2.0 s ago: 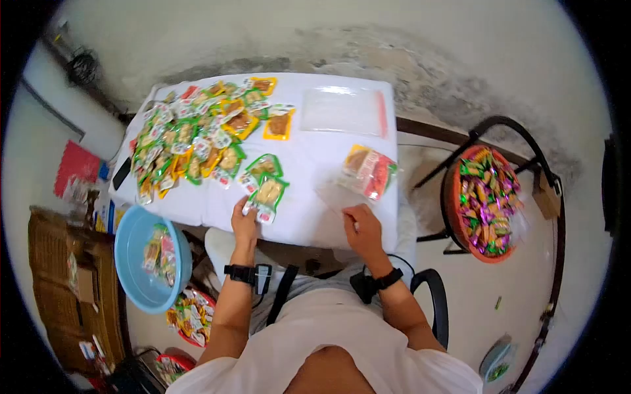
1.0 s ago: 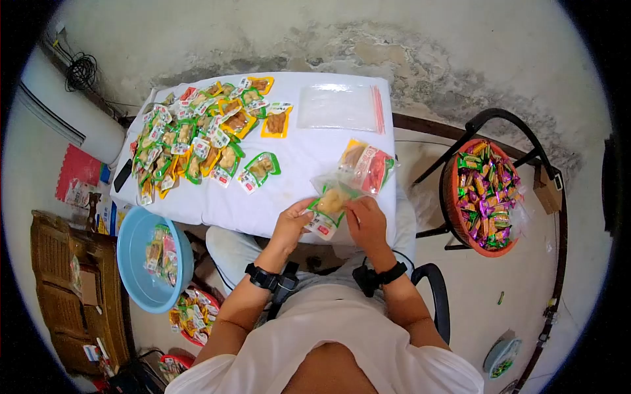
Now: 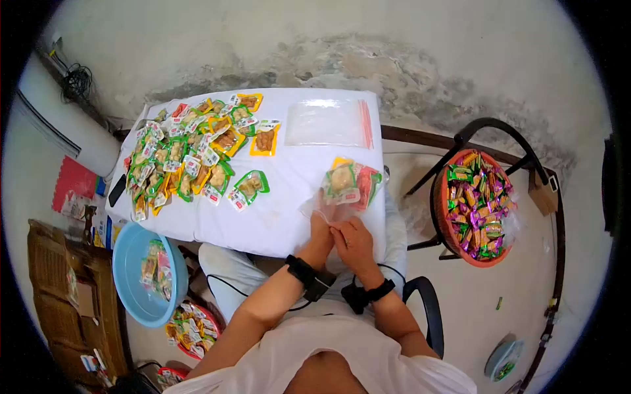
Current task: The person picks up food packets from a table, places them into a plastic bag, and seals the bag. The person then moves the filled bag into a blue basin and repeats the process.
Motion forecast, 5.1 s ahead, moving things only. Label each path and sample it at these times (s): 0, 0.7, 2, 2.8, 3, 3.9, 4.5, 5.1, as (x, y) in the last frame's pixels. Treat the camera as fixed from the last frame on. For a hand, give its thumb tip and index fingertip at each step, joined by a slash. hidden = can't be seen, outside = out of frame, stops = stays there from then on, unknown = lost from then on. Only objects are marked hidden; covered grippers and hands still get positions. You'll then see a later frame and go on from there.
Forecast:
clear zip bag with red, yellow and green packets: (345, 191) (339, 192) (307, 192) (293, 198) (294, 198) (295, 191) (296, 193) (300, 194)
green snack packet with pale pieces: (342, 182) (340, 179) (311, 177) (299, 181) stops
light green packet with a pale slab: hidden hidden hidden hidden hidden (134, 164) (128, 189) (218, 229)
left hand: (327, 195)/(341, 188) (334, 204)/(327, 189) (297, 188)/(295, 180) (298, 211)/(291, 194) (289, 241)/(292, 225) (135, 159)/(140, 158) (131, 199)/(128, 193) (216, 235)/(204, 229)
right hand: (334, 229)/(334, 223) (331, 224)/(331, 221) (318, 218)/(318, 216) (297, 230)/(296, 227) (298, 228)/(299, 224) stops

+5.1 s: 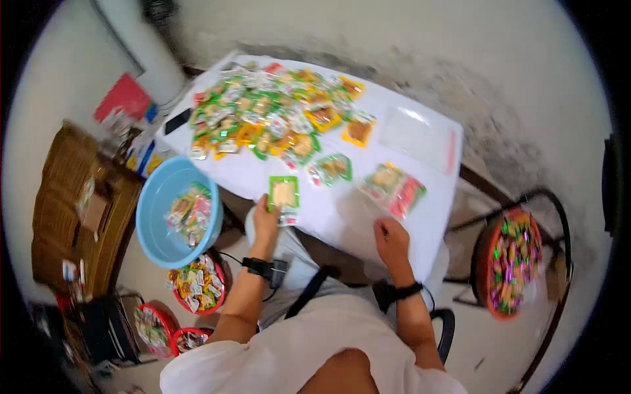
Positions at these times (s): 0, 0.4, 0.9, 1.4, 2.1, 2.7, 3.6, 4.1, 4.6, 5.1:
clear zip bag with red, yellow and green packets: (386, 195) (391, 197) (395, 198) (395, 198) (396, 199) (391, 196) (385, 202) (388, 204) (399, 194) (396, 226)
light green packet with a pale slab: (284, 198) (337, 249) (356, 232) (365, 227) (391, 202) (400, 194) (399, 190) (399, 190) (404, 187) hidden
left hand: (277, 203)/(265, 192) (322, 245)/(327, 234) (338, 223)/(344, 211) (348, 220)/(352, 210) (381, 220)/(378, 197) (385, 217)/(385, 195) (341, 230)/(341, 209) (347, 216)/(356, 201) (360, 188)/(365, 181) (370, 182)/(369, 180)
right hand: (377, 225)/(378, 221) (381, 226)/(382, 221) (395, 226)/(396, 220) (391, 229)/(392, 222) (388, 230)/(388, 225) (388, 233)/(389, 227) (389, 239)/(397, 227) (392, 243)/(391, 230) (431, 211)/(431, 205) (445, 203)/(445, 200)

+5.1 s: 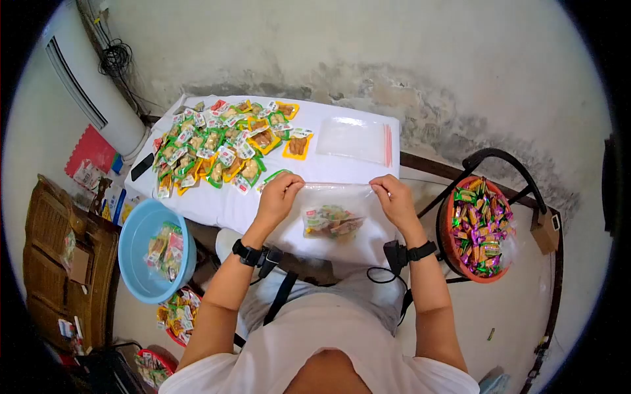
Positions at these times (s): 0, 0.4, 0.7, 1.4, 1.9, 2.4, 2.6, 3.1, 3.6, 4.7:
clear zip bag with red, yellow and green packets: (333, 215) (331, 215) (327, 213) (326, 215) (333, 216) (324, 215) (273, 214) (126, 239) (158, 263) (163, 251)
left hand: (300, 182)/(300, 181) (295, 185)/(294, 185) (297, 187)/(296, 187) (306, 193)/(304, 189) (320, 195)/(318, 193) (318, 198)/(314, 199) (246, 203)/(248, 202) (108, 234)/(108, 231) (166, 278)/(167, 282) (183, 231)/(184, 225)
right hand: (374, 184)/(374, 182) (372, 190)/(372, 184) (320, 194)/(323, 187) (339, 190)/(342, 190) (364, 189)/(364, 187) (369, 184)/(371, 185) (370, 187)/(371, 189) (311, 202)/(312, 202) (277, 219)/(281, 220) (350, 173)/(355, 159)

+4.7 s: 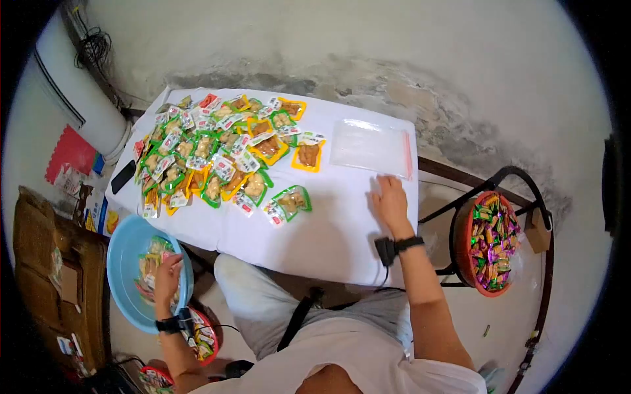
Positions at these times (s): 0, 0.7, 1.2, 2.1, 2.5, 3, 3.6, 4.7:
clear zip bag: hidden (373, 147) (360, 160) (376, 193) (387, 201) (370, 228) (363, 214) (364, 214)
left hand: (179, 263)/(180, 255) (312, 259)/(317, 253) (334, 237)/(331, 220) (361, 175)/(372, 163) (328, 205)/(339, 206) (347, 232)/(347, 232) (349, 226)/(349, 227) (343, 226)/(341, 224)
right hand: (373, 192)/(379, 176) (381, 169)/(380, 168) (371, 187)/(373, 186) (386, 237)/(396, 222) (372, 233)/(374, 231) (359, 245)/(359, 241) (361, 235)/(364, 233) (377, 220)/(380, 217)

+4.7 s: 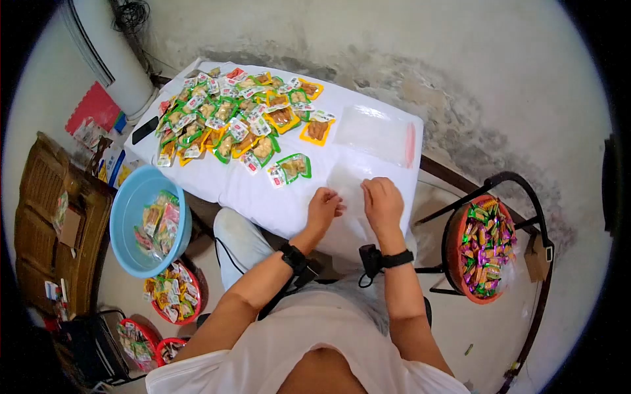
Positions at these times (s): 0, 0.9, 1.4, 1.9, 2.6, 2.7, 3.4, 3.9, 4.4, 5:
clear zip bag: (357, 182) (359, 171) (356, 176) (363, 186) (376, 159) (355, 169) (372, 194) (360, 201) (366, 201) (351, 198)
green snack packet with brownish pieces: (290, 169) (292, 172) (319, 228) (355, 201) (362, 175) (344, 178) (360, 203) (365, 209) (373, 208) (370, 205)
left hand: (337, 195)/(335, 193) (291, 178)/(277, 169) (309, 222)/(315, 215) (346, 218)/(351, 194) (355, 182)/(355, 171) (336, 186)/(337, 173) (353, 205)/(358, 198) (360, 203)/(365, 194) (363, 217)/(358, 188) (351, 220)/(353, 202)
right hand: (365, 185)/(368, 182) (358, 201)/(359, 198) (351, 201)/(352, 198) (341, 213)/(340, 210) (342, 205)/(340, 201) (327, 209)/(325, 204) (372, 203)/(375, 194) (367, 179)/(364, 174) (387, 211)/(396, 194) (367, 217)/(369, 195)

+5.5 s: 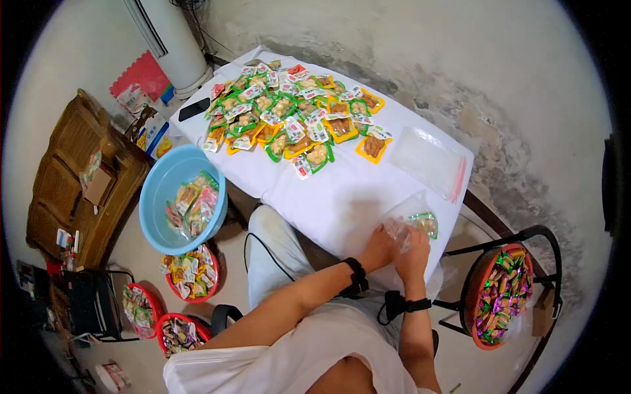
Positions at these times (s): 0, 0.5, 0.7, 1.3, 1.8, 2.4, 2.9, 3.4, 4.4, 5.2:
clear zip bag: (402, 223) (407, 223) (411, 222) (416, 223) (415, 224) (415, 229) (417, 226) (415, 230) (398, 216) (393, 221)
yellow snack packet: (300, 144) (300, 144) (300, 144) (290, 133) (339, 218) (342, 222) (352, 257) (399, 236) (390, 201) (390, 204)
left hand: (400, 242)/(405, 227) (335, 203)/(338, 196) (305, 165)/(305, 152) (287, 140)/(286, 126) (319, 223)/(310, 205) (332, 214)/(330, 194) (330, 250)/(336, 247) (381, 255)/(387, 241) (394, 212)/(391, 210) (316, 170)/(305, 153)
right hand: (398, 239)/(410, 223) (402, 246)/(405, 243) (402, 246)/(405, 242) (402, 247)/(404, 245) (399, 246)/(400, 246) (397, 249)/(400, 246) (398, 250)/(402, 243) (396, 253)/(400, 243) (403, 247)/(403, 240) (396, 254)/(399, 248)

